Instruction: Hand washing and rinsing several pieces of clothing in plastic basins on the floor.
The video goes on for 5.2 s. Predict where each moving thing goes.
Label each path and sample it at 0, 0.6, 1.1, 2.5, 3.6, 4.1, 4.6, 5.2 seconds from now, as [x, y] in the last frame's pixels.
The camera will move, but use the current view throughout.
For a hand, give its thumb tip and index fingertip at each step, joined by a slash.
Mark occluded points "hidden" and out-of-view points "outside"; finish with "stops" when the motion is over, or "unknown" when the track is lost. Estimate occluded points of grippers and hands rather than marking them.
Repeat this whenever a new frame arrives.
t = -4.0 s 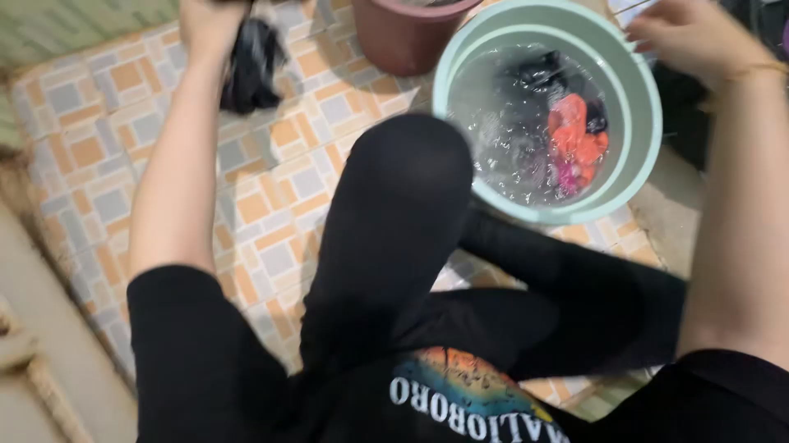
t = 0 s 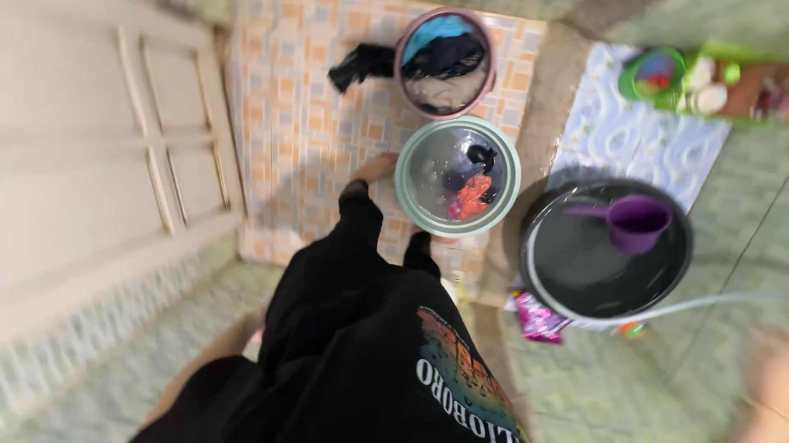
orange, magenta and dark clothes bundle: [471, 197] [471, 197] [586, 235] [509, 275] [508, 242] [512, 233] [504, 241] [513, 244]
small plain black garment: [477, 158] [477, 158] [477, 158] [509, 241] [520, 220] [531, 227] [531, 227] [501, 211]
left hand: [292, 286]/[312, 302] [341, 231]/[329, 232] [506, 216]/[533, 210] [508, 229]/[500, 223] [494, 223]/[495, 208] [504, 223]/[499, 226] [517, 200]/[511, 204] [455, 225]/[474, 217]
right hand: [711, 329]/[720, 326] [484, 311]/[488, 308] [542, 246]/[567, 243] [526, 273]/[532, 258] [507, 238]/[521, 233] [500, 224]/[513, 220] [510, 242]/[504, 242] [489, 238]/[510, 233]

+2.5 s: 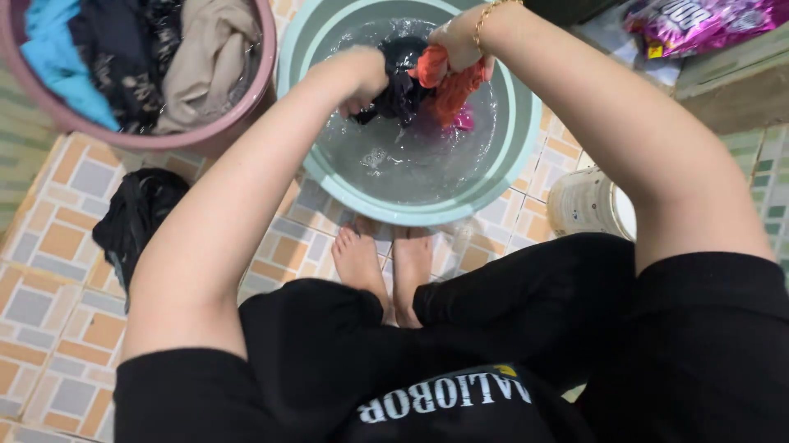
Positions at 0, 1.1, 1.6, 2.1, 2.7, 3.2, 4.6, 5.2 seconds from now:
orange, magenta and dark clothes bundle: [446, 84] [412, 95] [408, 86] [417, 100] [422, 95] [423, 106] [403, 98] [395, 149]
small plain black garment: [394, 80] [374, 65] [393, 50] [393, 50] [372, 102] [369, 100] [348, 76] [348, 76]
left hand: [378, 81]/[368, 94] [376, 110]/[357, 104] [382, 95]/[386, 106] [345, 64]/[352, 76] [379, 174]/[376, 145] [380, 149]/[362, 130] [403, 136]/[395, 138] [367, 139]/[359, 140]
right hand: [461, 66]/[438, 53] [405, 96]/[402, 72] [382, 102]/[385, 83] [416, 96]/[416, 106] [410, 129]/[410, 97] [426, 114]/[433, 114] [422, 84]/[426, 41] [370, 160]/[369, 145]

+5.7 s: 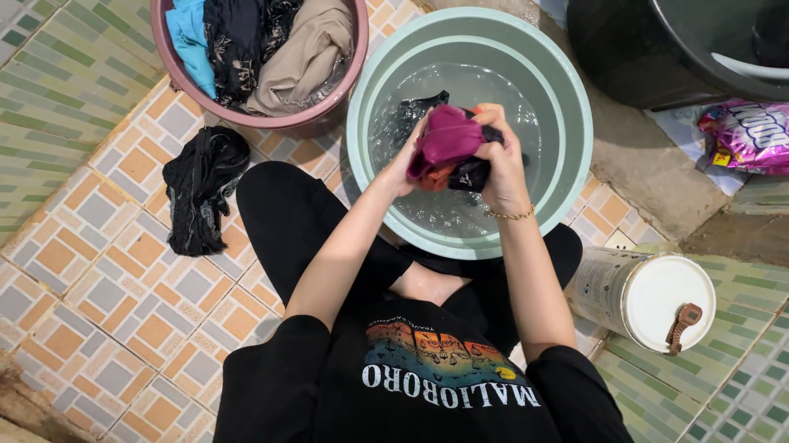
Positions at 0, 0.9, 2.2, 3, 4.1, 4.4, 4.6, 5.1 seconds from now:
orange, magenta and dark clothes bundle: [451, 149] [496, 170] [163, 193] [148, 215] stops
small plain black garment: [419, 117] [419, 117] [419, 117] [461, 135] [444, 170] [469, 145] [471, 149] [441, 155]
left hand: [423, 112]/[450, 120] [529, 210]/[517, 164] [127, 179]/[135, 172] [98, 206]/[117, 207] [442, 154]/[437, 150] [447, 118]/[443, 130] [449, 125]/[445, 132] [445, 127]/[432, 130]
right hand: [474, 152]/[468, 135] [545, 160]/[502, 145] [510, 136]/[467, 148] [435, 194]/[453, 157] [449, 169]/[458, 138] [483, 147]/[490, 125] [487, 142]/[494, 122] [438, 164]/[449, 146]

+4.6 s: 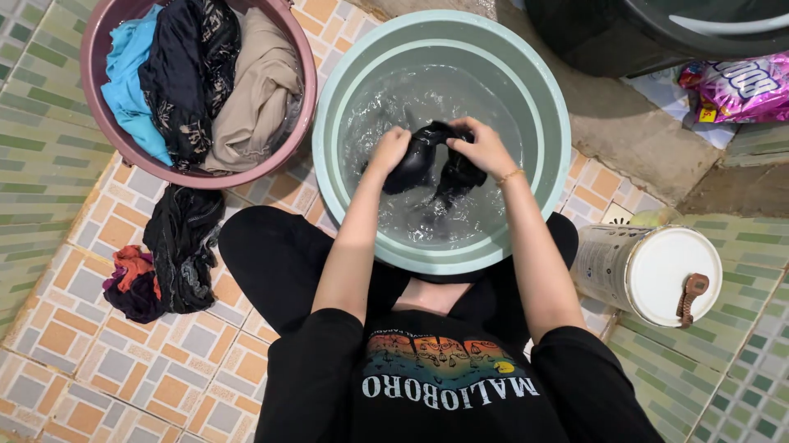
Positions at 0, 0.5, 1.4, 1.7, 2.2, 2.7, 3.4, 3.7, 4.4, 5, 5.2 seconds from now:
mint green plastic basin: [441, 141] [441, 141] [441, 141] [441, 141] [441, 141] [441, 141] [441, 141] [418, 154] [425, 134] [447, 150] [451, 150]
small plain black garment: [432, 156] [405, 166] [414, 131] [434, 133] [385, 66] [41, 223] [129, 242] stops
left hand: [407, 134]/[405, 141] [405, 136]/[394, 140] [402, 130]/[416, 128] [425, 130]/[433, 157] [338, 79]/[348, 47] outside [200, 255]/[186, 242] [343, 234]/[327, 221] [345, 211]/[345, 198] [359, 202]/[366, 200] [354, 194]/[360, 193]
right hand: [445, 148]/[449, 125] [404, 176]/[412, 155] [412, 126]/[423, 117] [439, 121]/[438, 136] [525, 151]/[508, 118] [545, 159]/[529, 142] [506, 213]/[519, 204] [434, 269]/[440, 266] [468, 244]/[449, 238] [497, 249]/[473, 241] [502, 251]/[480, 242]

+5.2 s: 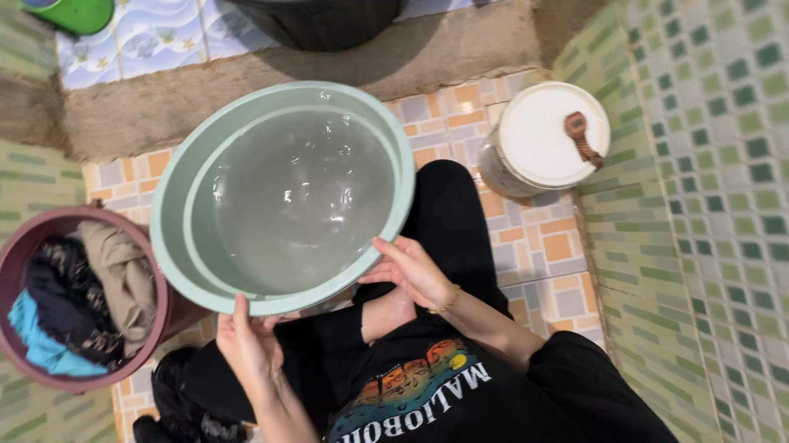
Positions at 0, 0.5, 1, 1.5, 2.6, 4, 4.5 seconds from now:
mint green plastic basin: [282, 199] [282, 193] [285, 194] [281, 190] [275, 189] [272, 183] [274, 181]
left hand: [236, 299]/[244, 291] [225, 294]/[232, 287] [230, 294]/[238, 286] [223, 289]/[229, 277] [211, 275]/[222, 263] [200, 250]/[210, 238] [198, 239]/[209, 228]
right hand: [379, 241]/[362, 246] [379, 239]/[361, 244] [382, 238]/[362, 242] [381, 231]/[360, 237] [388, 224]/[364, 231] [389, 220]/[368, 231] [392, 217]/[370, 230]

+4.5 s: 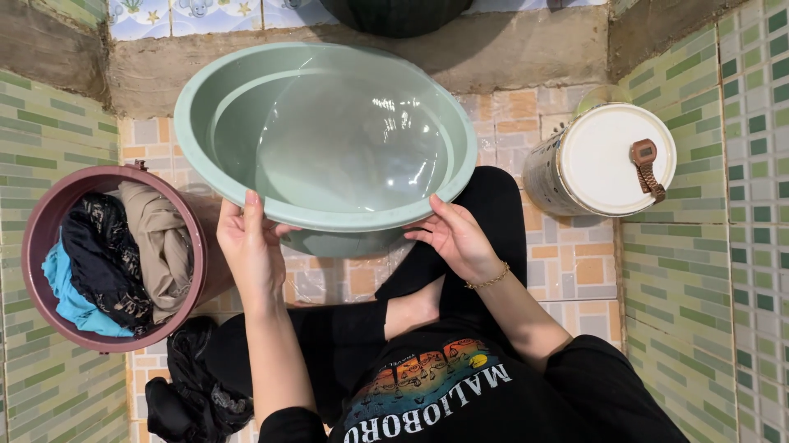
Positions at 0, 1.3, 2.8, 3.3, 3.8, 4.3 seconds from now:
mint green plastic basin: [325, 145] [328, 129] [340, 115] [304, 146] [286, 122] [296, 137]
left hand: [249, 192]/[259, 184] [244, 135]/[258, 126] [214, 248]/[154, 232] [216, 245]/[159, 228] stops
right hand: [438, 196]/[413, 207] [447, 192]/[421, 211] [386, 157]/[393, 153] [365, 162]/[369, 150] [399, 138]/[391, 141] [424, 145]/[407, 139]

